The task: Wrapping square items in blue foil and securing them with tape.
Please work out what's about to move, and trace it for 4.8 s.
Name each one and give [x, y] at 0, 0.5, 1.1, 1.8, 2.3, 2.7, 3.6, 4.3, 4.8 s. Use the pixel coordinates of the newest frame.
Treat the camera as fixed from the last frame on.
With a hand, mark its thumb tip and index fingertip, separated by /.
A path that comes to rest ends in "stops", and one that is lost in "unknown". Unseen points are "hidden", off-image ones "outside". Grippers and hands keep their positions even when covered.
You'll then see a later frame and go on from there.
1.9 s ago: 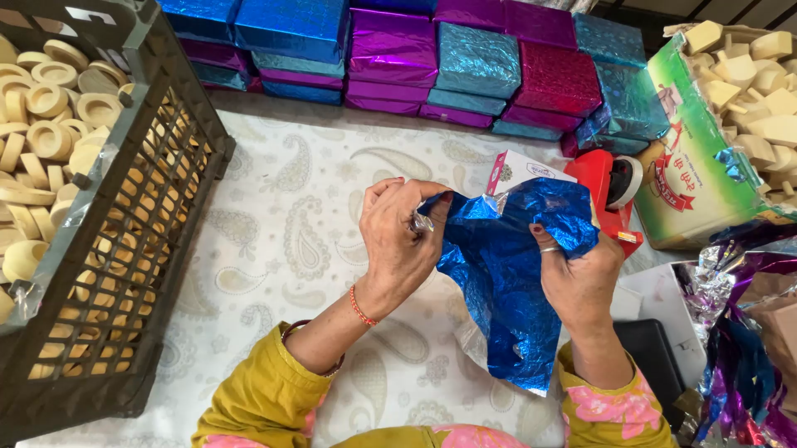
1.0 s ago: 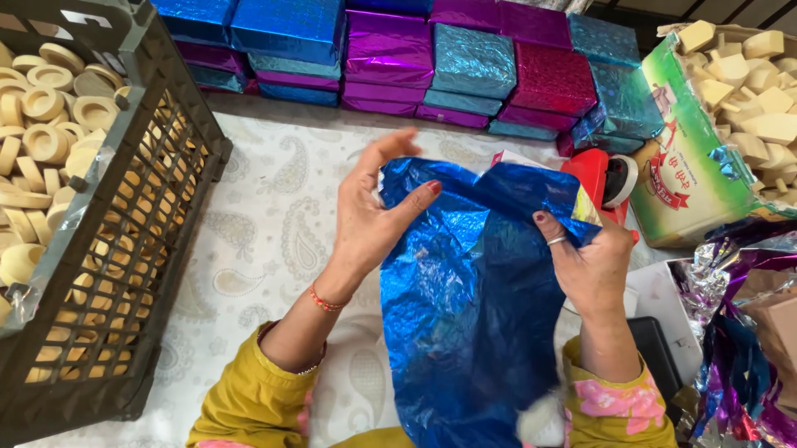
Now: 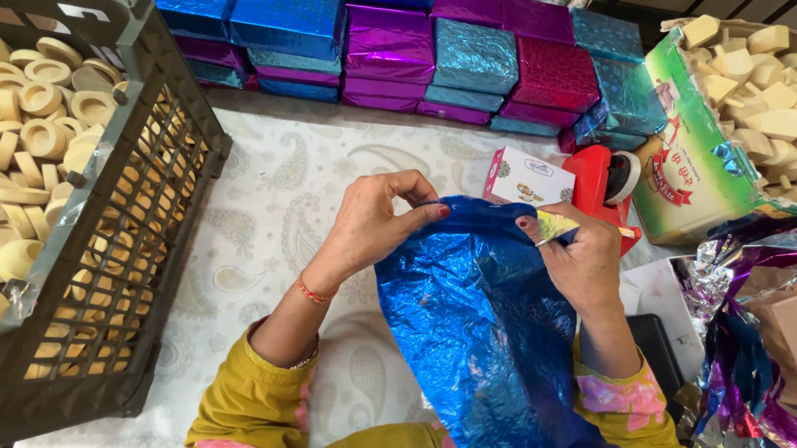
blue foil sheet with silver back: [483, 311] [468, 299] [433, 264] [410, 247] [406, 255] [410, 252] [477, 263] [475, 283] [457, 309]
left hand: [442, 212]/[433, 204] [408, 162]/[396, 160] [378, 169]/[369, 169] [443, 238]/[447, 208] [357, 192]/[330, 159] [359, 199]/[330, 160] [436, 290]/[471, 270] [399, 223]/[402, 218] [405, 254]/[413, 230]
right hand: [522, 219]/[535, 214] [530, 218]/[536, 204] [412, 281]/[412, 229] [411, 279]/[419, 226] [407, 279]/[407, 232] [407, 281]/[408, 236] [416, 283]/[418, 246] [429, 262]/[432, 237] [433, 247]/[432, 232]

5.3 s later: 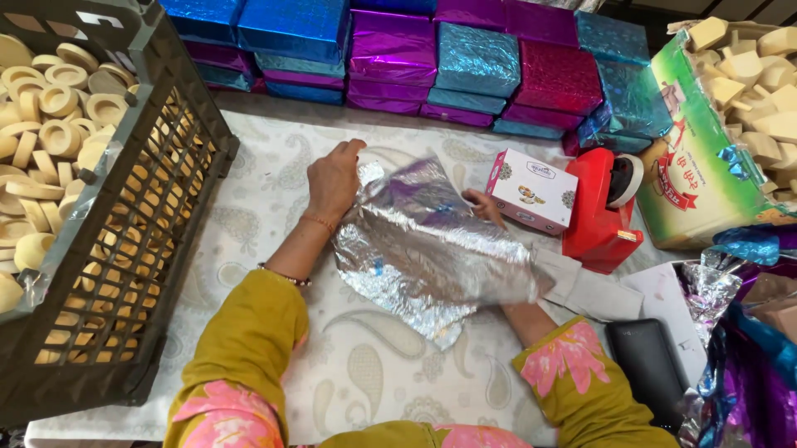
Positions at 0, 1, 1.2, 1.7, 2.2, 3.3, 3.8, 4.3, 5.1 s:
blue foil sheet with silver back: [430, 249] [433, 218] [430, 211] [430, 249] [447, 265] [430, 236] [406, 239] [408, 254] [412, 241]
left hand: [354, 159]/[364, 144] [381, 139]/[373, 120] [374, 174]/[364, 147] [362, 176]/[359, 157] [446, 252]/[459, 220] [426, 209]/[427, 176] [414, 207]/[417, 169] [418, 240]/[417, 205] [411, 214]/[379, 163]
right hand: [484, 206]/[476, 191] [428, 264]/[428, 223] [431, 258]/[432, 221] [414, 283]/[417, 262] [422, 261]/[425, 219] [415, 257]/[424, 216] [416, 254]/[421, 219] [419, 257]/[423, 221] [525, 173]/[539, 150]

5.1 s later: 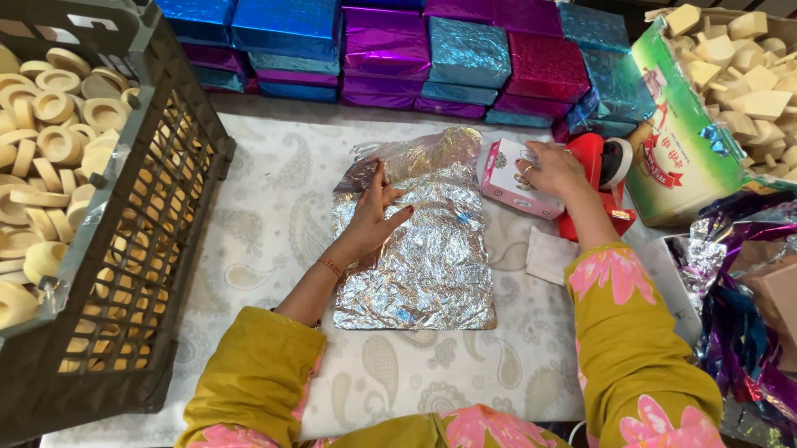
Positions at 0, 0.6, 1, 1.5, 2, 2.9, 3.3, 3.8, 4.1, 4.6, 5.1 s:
blue foil sheet with silver back: [413, 236] [414, 239] [413, 240] [412, 239] [411, 243] [408, 252] [405, 235] [405, 238] [407, 255] [413, 253] [418, 249]
small white and pink box: [523, 179] [522, 182] [522, 186] [499, 185] [415, 196] [410, 212] stops
left hand: [412, 210]/[376, 161] [412, 217]/[391, 173] [411, 211]/[392, 169] [403, 196]/[390, 166] [362, 170]/[379, 162] [389, 204]/[380, 169] [361, 185]/[342, 153] [359, 188]/[333, 152] [355, 193]/[327, 153] [388, 184]/[384, 135] [382, 162]/[378, 161]
right hand: [518, 165]/[530, 142] [515, 168]/[528, 147] [519, 174]/[540, 167] [502, 182]/[523, 152] [426, 217]/[420, 187] [401, 257]/[402, 220] [400, 257]/[403, 219] [399, 259]/[404, 219] [398, 266]/[405, 222] [400, 258]/[405, 221] [402, 255]/[407, 220]

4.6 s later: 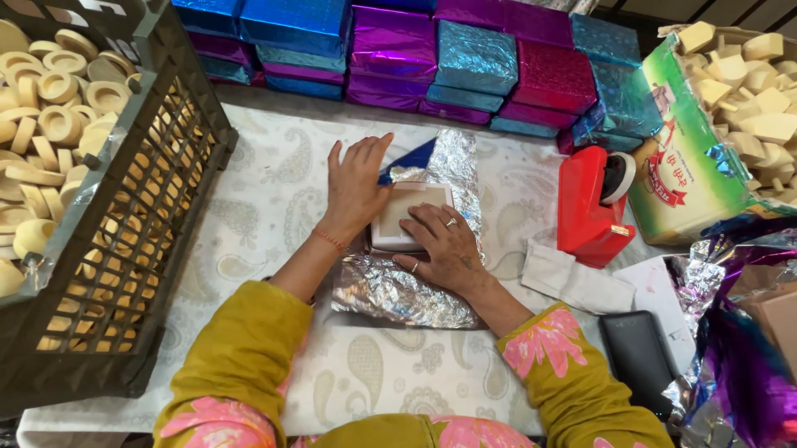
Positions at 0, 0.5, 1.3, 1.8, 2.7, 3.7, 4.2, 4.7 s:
blue foil sheet with silver back: [411, 255] [416, 252] [415, 242] [414, 244] [416, 239] [410, 234] [409, 233] [408, 219]
small white and pink box: [412, 218] [413, 215] [403, 233] [415, 235] [425, 228] [413, 231] [405, 232] [396, 230]
left hand: [390, 183]/[388, 134] [384, 161]/[381, 160] [397, 250]/[394, 199] [392, 251]/[393, 217] [396, 238]/[399, 210] [399, 239]/[398, 210] [400, 243]/[402, 206] [403, 277]/[416, 252]
right hand: [396, 259]/[404, 222] [399, 256]/[406, 221] [402, 259]/[409, 226] [450, 225]/[447, 210] [469, 219]/[451, 190] [434, 228]/[431, 206] [425, 236]/[413, 214] [425, 234]/[413, 212]

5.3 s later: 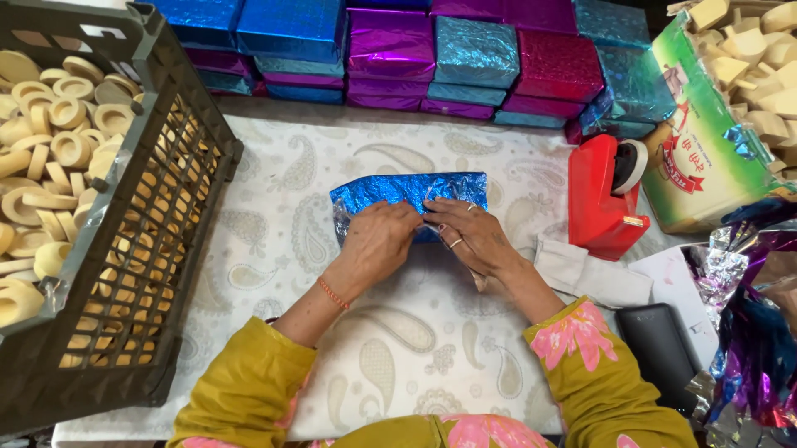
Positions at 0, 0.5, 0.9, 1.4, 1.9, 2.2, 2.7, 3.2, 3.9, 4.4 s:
left hand: [413, 228]/[414, 227] [411, 212]/[411, 204] [412, 212]/[414, 202] [411, 211]/[409, 199] [412, 209]/[414, 191] [411, 205]/[414, 190] [399, 184]/[401, 183] [387, 242]/[381, 195] [377, 218]/[386, 210] [405, 244]/[405, 214]
right hand: [443, 229]/[428, 218] [446, 231]/[436, 223] [458, 223]/[443, 214] [472, 237]/[470, 228] [474, 204]/[485, 210] [465, 201]/[470, 189] [421, 236]/[422, 213] [419, 237]/[421, 215] [420, 235]/[421, 214] [449, 208]/[451, 194]

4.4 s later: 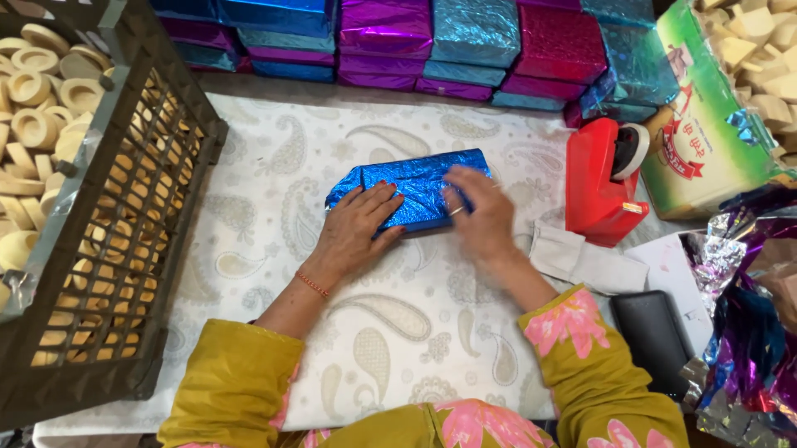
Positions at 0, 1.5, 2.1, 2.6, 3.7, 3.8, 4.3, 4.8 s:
blue foil sheet with silver back: [411, 194] [412, 192] [417, 215] [451, 210] [450, 196] [437, 188] [427, 183] [426, 181]
left hand: [400, 230]/[401, 198] [404, 221]/[401, 202] [391, 201]/[384, 161] [482, 297]/[455, 223] [451, 231]/[448, 172] [440, 221]/[433, 163] [433, 220]/[424, 186] [432, 220]/[425, 180]
right hand: [447, 192]/[449, 178] [438, 216]/[447, 208] [444, 207]/[451, 202] [449, 202]/[453, 191] [459, 201]/[456, 187] [471, 187]/[469, 177] [452, 197]/[450, 169] [451, 211]/[449, 188]

